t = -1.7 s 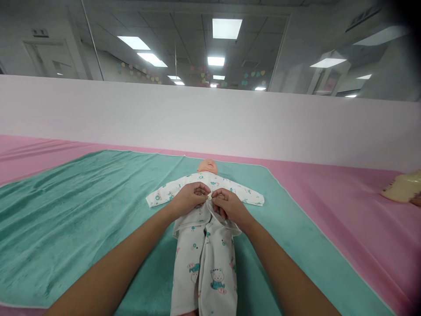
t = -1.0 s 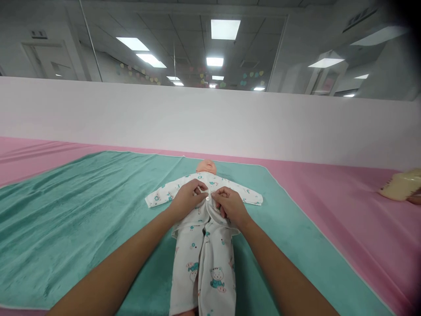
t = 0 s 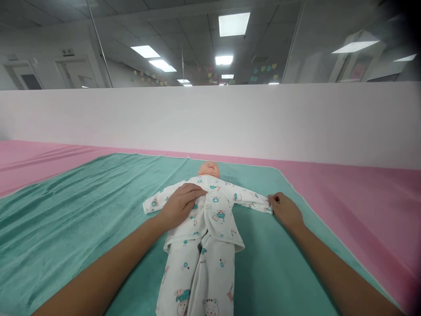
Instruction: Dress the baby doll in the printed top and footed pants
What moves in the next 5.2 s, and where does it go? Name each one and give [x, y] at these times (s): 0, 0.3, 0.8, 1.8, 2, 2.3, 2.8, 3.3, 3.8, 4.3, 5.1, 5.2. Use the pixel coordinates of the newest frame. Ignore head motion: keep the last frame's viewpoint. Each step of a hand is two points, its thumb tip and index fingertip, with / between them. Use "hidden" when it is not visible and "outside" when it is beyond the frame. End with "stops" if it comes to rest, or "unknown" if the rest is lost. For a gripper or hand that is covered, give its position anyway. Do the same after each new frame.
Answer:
left hand: [194, 198]/[209, 194] [194, 198]/[210, 197] [195, 203]/[207, 210] [189, 200]/[196, 205] [180, 194]/[188, 184] [164, 196]/[173, 184] [142, 193]/[147, 195] [143, 185]/[146, 187] [154, 191]/[150, 197] stops
right hand: [269, 196]/[272, 202] [267, 198]/[270, 196] [274, 197]/[273, 194] [273, 198]/[272, 198] [276, 199]/[275, 199] [278, 199]/[279, 200] [280, 200]/[279, 199] [276, 198]/[273, 201] [266, 203]/[267, 207] stops

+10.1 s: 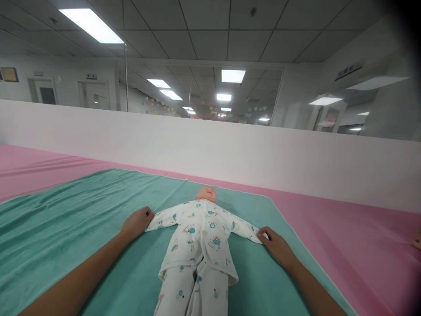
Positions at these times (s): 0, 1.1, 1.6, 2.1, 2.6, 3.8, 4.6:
white printed baby pants: [193, 292] [193, 292] [193, 292] [192, 306] [202, 306] outside outside
left hand: [153, 213]/[150, 219] [143, 209]/[140, 214] [167, 280]/[175, 258] outside outside outside outside
right hand: [260, 232]/[261, 237] [270, 231]/[269, 233] [222, 260]/[218, 242] outside outside outside outside

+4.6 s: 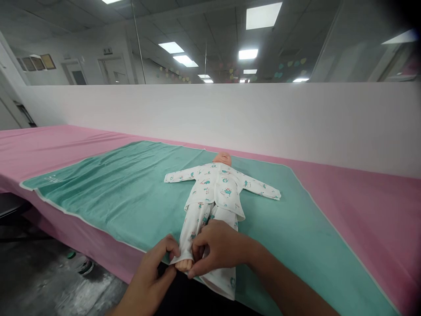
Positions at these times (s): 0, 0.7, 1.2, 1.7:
left hand: [181, 261]/[178, 264] [180, 268]/[184, 260] [179, 267]/[191, 256] unknown
right hand: [191, 275]/[199, 263] [196, 259]/[202, 252] [198, 280]/[204, 273] [250, 182]/[245, 187]

